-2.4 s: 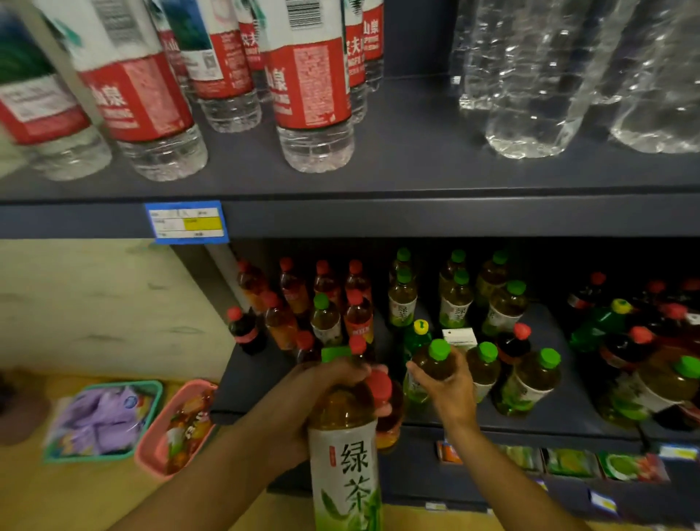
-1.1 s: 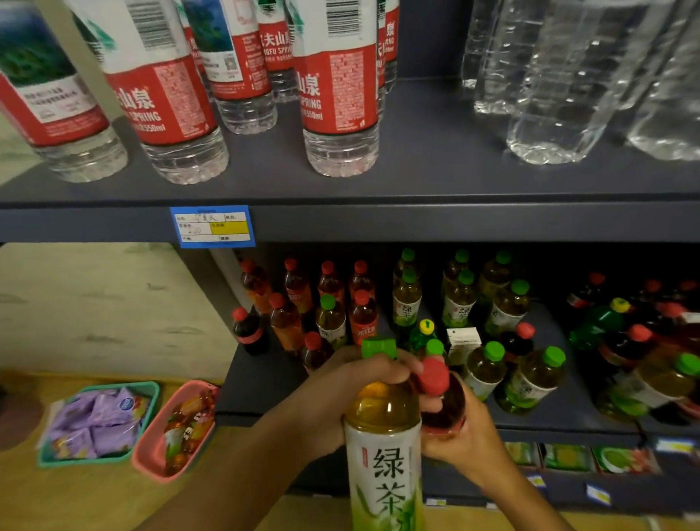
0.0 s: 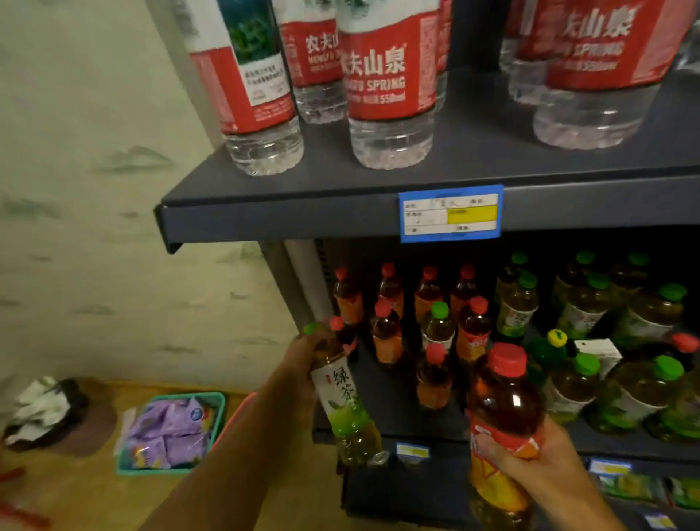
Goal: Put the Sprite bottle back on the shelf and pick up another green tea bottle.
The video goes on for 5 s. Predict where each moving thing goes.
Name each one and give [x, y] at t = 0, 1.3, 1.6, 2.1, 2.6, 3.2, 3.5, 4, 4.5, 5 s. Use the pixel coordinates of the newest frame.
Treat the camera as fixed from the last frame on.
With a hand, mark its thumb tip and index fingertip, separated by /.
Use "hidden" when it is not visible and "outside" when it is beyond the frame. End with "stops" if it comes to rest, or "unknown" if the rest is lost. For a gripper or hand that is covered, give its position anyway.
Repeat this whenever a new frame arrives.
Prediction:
green tea bottle: [342, 394] [254, 389] [237, 408] [231, 406] [262, 408] [682, 483] outside outside outside outside
red-capped iced tea bottle: [504, 436] [326, 328] [333, 331] [336, 328] [293, 307] hidden hidden hidden hidden hidden
cola bottle: [343, 338] [263, 342] [245, 356] [251, 356] [288, 352] outside outside outside outside outside
left hand: [333, 336]/[340, 339] [260, 324]/[276, 320] [248, 342]/[267, 337] [251, 342]/[273, 337] [294, 334]/[313, 327] outside outside outside outside outside
right hand: [466, 456]/[477, 392] [318, 334]/[339, 317] [324, 333]/[349, 321] [322, 338]/[354, 318] [297, 386]/[326, 327] outside outside outside outside outside

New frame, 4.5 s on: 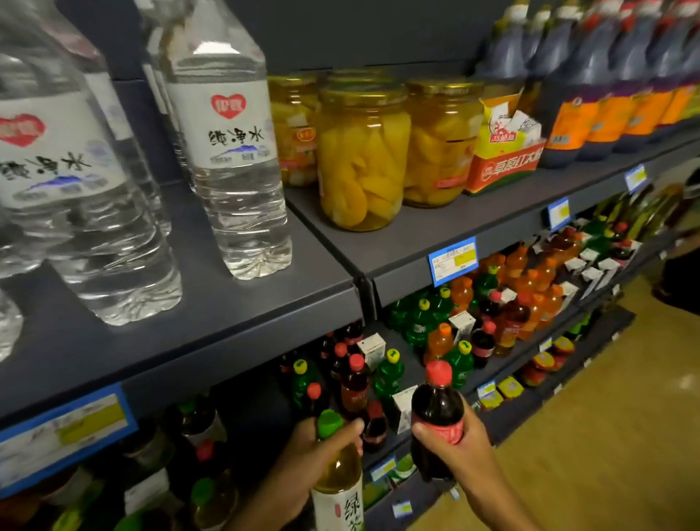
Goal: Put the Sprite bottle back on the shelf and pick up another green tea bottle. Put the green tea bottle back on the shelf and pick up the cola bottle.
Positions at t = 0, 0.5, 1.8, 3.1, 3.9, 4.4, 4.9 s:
green tea bottle: [337, 487] [412, 455] [431, 432] [446, 426] [504, 385] [552, 357] [602, 322]
cola bottle: [437, 419] [472, 382] [488, 361] [418, 390] [452, 378] [483, 368] hidden
white milk carton: [406, 407] [406, 407] [406, 407] [405, 386] [469, 354] [587, 347] [640, 330]
left hand: [366, 428]/[363, 441] [411, 408]/[409, 396] [421, 383]/[418, 383] [418, 384]/[432, 366] [477, 343]/[495, 334] [531, 319]/[551, 309] [581, 286]/[598, 274]
right hand: [406, 434]/[422, 397] [447, 404]/[452, 370] [469, 391]/[463, 360] [407, 420]/[401, 382] [498, 349]/[471, 329] [620, 333]/[594, 315] [672, 312]/[651, 296]

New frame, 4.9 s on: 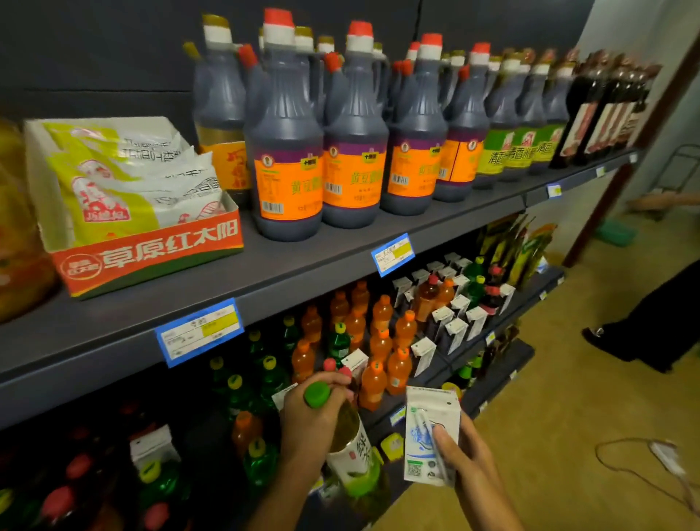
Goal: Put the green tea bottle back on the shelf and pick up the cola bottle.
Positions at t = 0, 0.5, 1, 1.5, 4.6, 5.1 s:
green tea bottle: [349, 451] [451, 364] [480, 323] [470, 306] hidden [484, 297]
white milk carton: [431, 436] [519, 371] [538, 316] [529, 284] [430, 304] [438, 296]
red-capped iced tea bottle: [427, 299] [427, 299] [427, 299] [427, 299] hidden [444, 296]
left hand: [345, 390]/[352, 380] [450, 321]/[466, 316] [481, 286]/[489, 285] [453, 273]/[457, 271] unknown
right hand: [426, 438]/[428, 400] [521, 361]/[509, 348] [541, 306]/[529, 301] [532, 276]/[519, 275] [433, 305]/[426, 298] [440, 293]/[427, 284]

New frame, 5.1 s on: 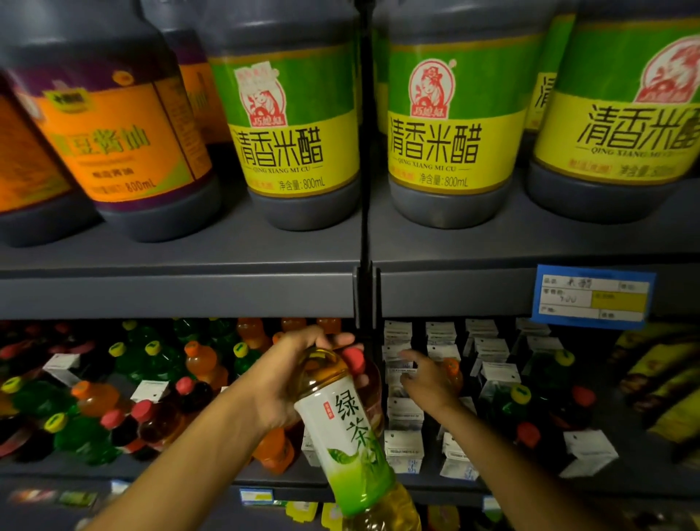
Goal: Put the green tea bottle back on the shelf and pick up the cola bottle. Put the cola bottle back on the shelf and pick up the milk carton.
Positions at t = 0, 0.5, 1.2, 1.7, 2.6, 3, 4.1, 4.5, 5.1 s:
green tea bottle: [342, 443] [332, 454] [18, 515] outside outside outside outside outside outside
red-capped iced tea bottle: [365, 389] [367, 389] [184, 455] outside outside outside outside outside outside
left hand: [339, 347]/[354, 339] [321, 348]/[355, 327] [32, 422]/[21, 436] outside outside outside outside outside outside
right hand: [403, 377]/[397, 351] [338, 419]/[346, 375] [123, 498]/[171, 421] outside outside outside outside outside outside

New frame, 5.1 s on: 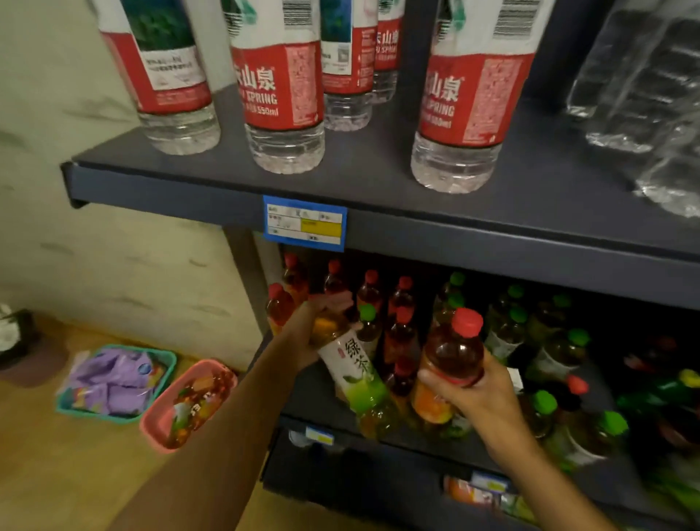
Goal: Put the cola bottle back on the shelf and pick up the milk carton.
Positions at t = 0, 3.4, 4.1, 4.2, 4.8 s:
green tea bottle: [352, 370] [310, 326] [284, 407] [285, 411] [286, 424]
red-capped iced tea bottle: [447, 370] [403, 301] [354, 316] [351, 318] [350, 325]
green tea bottle: [367, 331] [323, 279] [303, 356] [302, 360] [304, 373]
left hand: [348, 304]/[347, 298] [276, 248]/[298, 241] [275, 328]/[293, 321] [275, 335]/[293, 330] [278, 351]/[297, 347]
right hand: [420, 383]/[436, 350] [383, 293]/[419, 268] [341, 327]/[366, 307] [340, 331]/[363, 315] [348, 318]/[368, 302]

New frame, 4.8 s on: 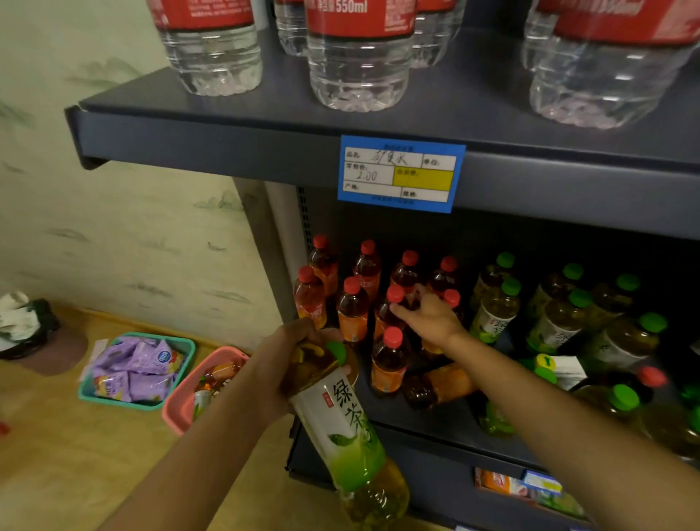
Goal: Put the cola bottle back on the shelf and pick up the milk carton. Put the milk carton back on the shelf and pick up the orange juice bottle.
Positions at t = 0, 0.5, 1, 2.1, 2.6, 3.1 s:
green tea bottle: [338, 425] [349, 427] [333, 438] [358, 442] [389, 455] [432, 472]
red-capped iced tea bottle: [441, 385] [438, 381] [436, 370] [456, 383] [494, 371] [494, 371]
green tea bottle: [343, 365] [363, 371] [352, 379] [381, 382] [426, 398] [483, 418]
left hand: [325, 342]/[341, 337] [339, 330]/[353, 339] [330, 348]/[344, 347] [360, 349]/[377, 347] unknown
right hand: [389, 304]/[408, 286] [464, 395]/[452, 368] [453, 362]/[455, 355] [462, 376]/[457, 347] [411, 440]/[405, 337] [440, 419]/[459, 361]

